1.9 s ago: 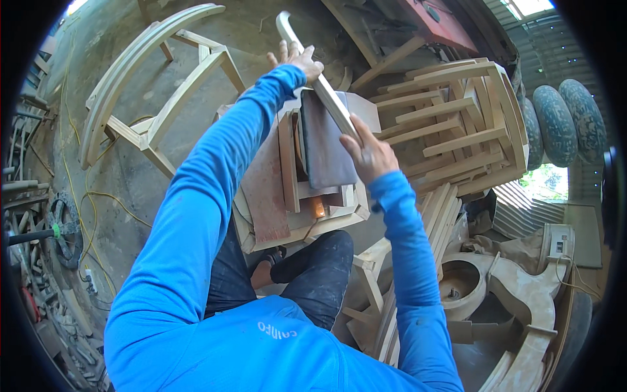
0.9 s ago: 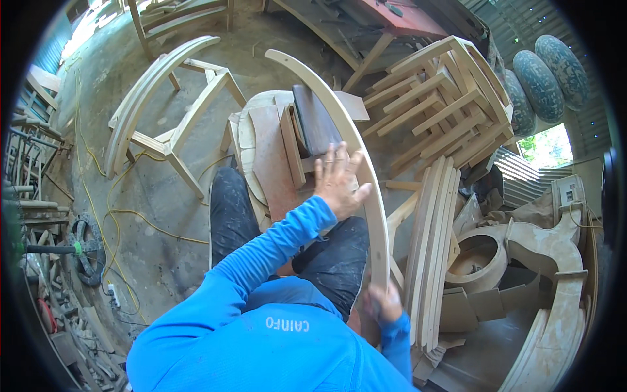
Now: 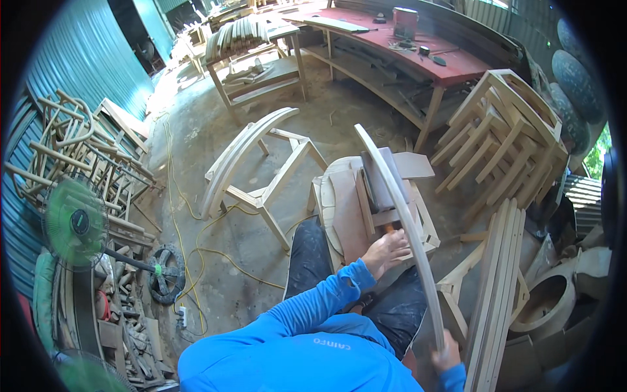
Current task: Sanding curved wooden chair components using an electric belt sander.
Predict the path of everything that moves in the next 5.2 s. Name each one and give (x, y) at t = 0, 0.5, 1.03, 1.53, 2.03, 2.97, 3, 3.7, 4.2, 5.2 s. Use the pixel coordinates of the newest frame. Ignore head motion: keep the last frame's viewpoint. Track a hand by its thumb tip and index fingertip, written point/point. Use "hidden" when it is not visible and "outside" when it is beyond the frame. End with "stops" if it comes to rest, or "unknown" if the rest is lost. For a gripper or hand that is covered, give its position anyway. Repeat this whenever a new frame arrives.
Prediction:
curved wooden chair rail: (409, 223) (403, 243) (408, 288) (421, 301) (424, 299) (370, 193) (385, 189) (421, 235) (408, 215) (417, 206)
left hand: (399, 232)/(404, 235) (416, 242)/(415, 244) (307, 201)/(316, 205) (321, 201)/(325, 200) (296, 188)/(296, 186) (397, 174)/(389, 170) (403, 165)/(395, 162) (426, 268)/(427, 264) (420, 206)/(414, 195) (421, 202)/(414, 184)
right hand: (433, 347)/(437, 336) (431, 349)/(439, 339) (485, 331)/(492, 326) (449, 328)/(456, 320) (448, 328)/(461, 318) (420, 307)/(438, 288) (418, 305)/(436, 284) (440, 356)/(454, 345) (419, 304)/(429, 301) (429, 290)/(436, 283)

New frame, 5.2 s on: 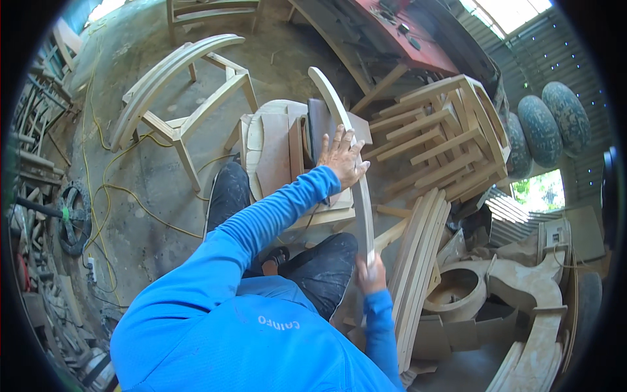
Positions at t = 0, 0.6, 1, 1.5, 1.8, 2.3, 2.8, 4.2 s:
curved wooden chair rail: (359, 171) (358, 179) (377, 213) (370, 157) (357, 164) (359, 229) (386, 240) (422, 187)
left hand: (365, 170)/(361, 148) (355, 197)/(357, 174) (378, 234)/(381, 207) (344, 214)/(341, 186) (341, 220)/(340, 192) (348, 231)/(365, 222) (377, 227)/(383, 224) (397, 178)/(392, 165)
right hand: (355, 259)/(362, 253) (359, 242)/(352, 249) (371, 342)/(362, 344) (368, 174)/(372, 182) (349, 199)/(363, 189) (372, 339)/(377, 332) (458, 343)/(451, 325) unknown

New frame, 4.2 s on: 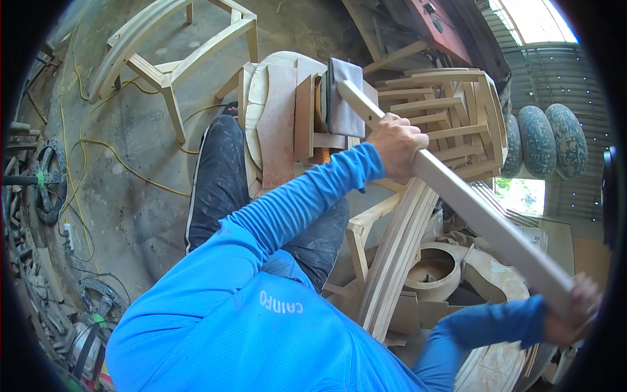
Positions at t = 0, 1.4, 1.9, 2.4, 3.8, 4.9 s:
curved wooden chair rail: (451, 186) (460, 106) (514, 153) (466, 172) (482, 131) (516, 156)
left hand: (419, 166)/(417, 151) (455, 128)/(443, 117) (457, 127)/(448, 113) (431, 148)/(426, 137) (454, 136)/(446, 123) (453, 121)/(454, 110)

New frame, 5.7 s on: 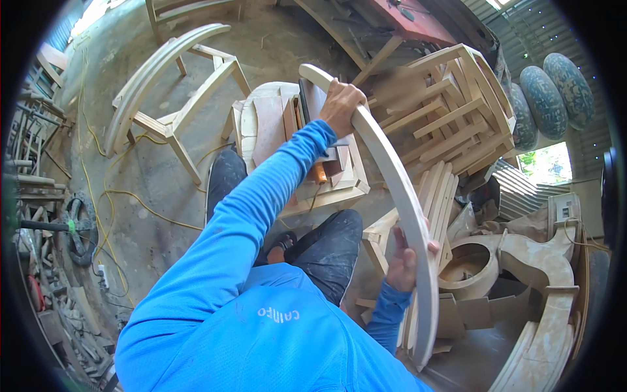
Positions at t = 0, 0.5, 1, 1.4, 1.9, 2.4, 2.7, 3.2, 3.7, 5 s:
curved wooden chair rail: (400, 181) (436, 263) (379, 270) (376, 272) (370, 272) (375, 256) (440, 165) (413, 164) (354, 198) (411, 165)
left hand: (359, 118)/(364, 105) (360, 181)/(367, 170) (219, 203)/(219, 186) (213, 222)/(214, 211) (255, 227)/(250, 215) (267, 229)/(260, 215) (444, 195)/(432, 178) (426, 152)/(411, 136) (357, 141)/(359, 131) (382, 112)/(377, 116)
right hand: (408, 255)/(431, 243) (467, 323)/(469, 312) (450, 321)/(451, 307) (454, 318)/(456, 301) (452, 300)/(447, 290) (452, 289)/(443, 265) (380, 289)/(395, 258) (393, 290)/(404, 280) (360, 299)/(372, 290) (453, 315)/(472, 308)

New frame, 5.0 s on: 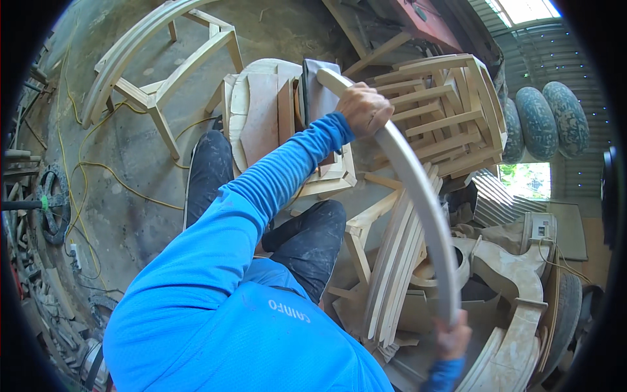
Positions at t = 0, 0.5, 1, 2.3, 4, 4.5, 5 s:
curved wooden chair rail: (411, 171) (349, 170) (401, 193) (367, 154) (441, 223) (468, 100) (460, 172)
left hand: (391, 113)/(382, 115) (358, 101)/(348, 102) (394, 120)/(380, 126) (372, 93)/(364, 98) (401, 191)/(403, 178) (447, 128)/(441, 110) (411, 153)/(414, 140)
right hand: (432, 319)/(451, 313) (336, 267)/(352, 263) (399, 328)/(416, 318) (358, 279)/(375, 276) (559, 353)/(559, 331) unknown

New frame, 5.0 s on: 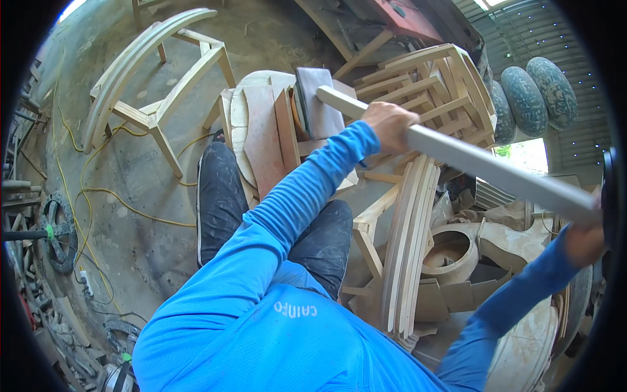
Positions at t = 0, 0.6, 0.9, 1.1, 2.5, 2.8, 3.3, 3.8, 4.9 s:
curved wooden chair rail: (451, 152) (359, 214) (369, 211) (365, 210) (396, 228) (404, 248) (402, 241) (398, 237) (395, 226)
left hand: (403, 142)/(404, 130) (357, 200)/(367, 198) (369, 205)/(379, 202) (357, 207)/(367, 201) (289, 170)/(296, 163) (307, 179)/(312, 173) (305, 178)/(311, 174) (300, 181)/(304, 175) (149, 195)/(152, 202)
right hand: (600, 224)/(590, 230) (399, 289)/(391, 283) (398, 279)/(387, 273) (385, 275)/(378, 274) (385, 253)/(397, 251) (392, 259)/(403, 259) (391, 254)/(401, 254) (389, 245)/(400, 244) (330, 263)/(337, 259)

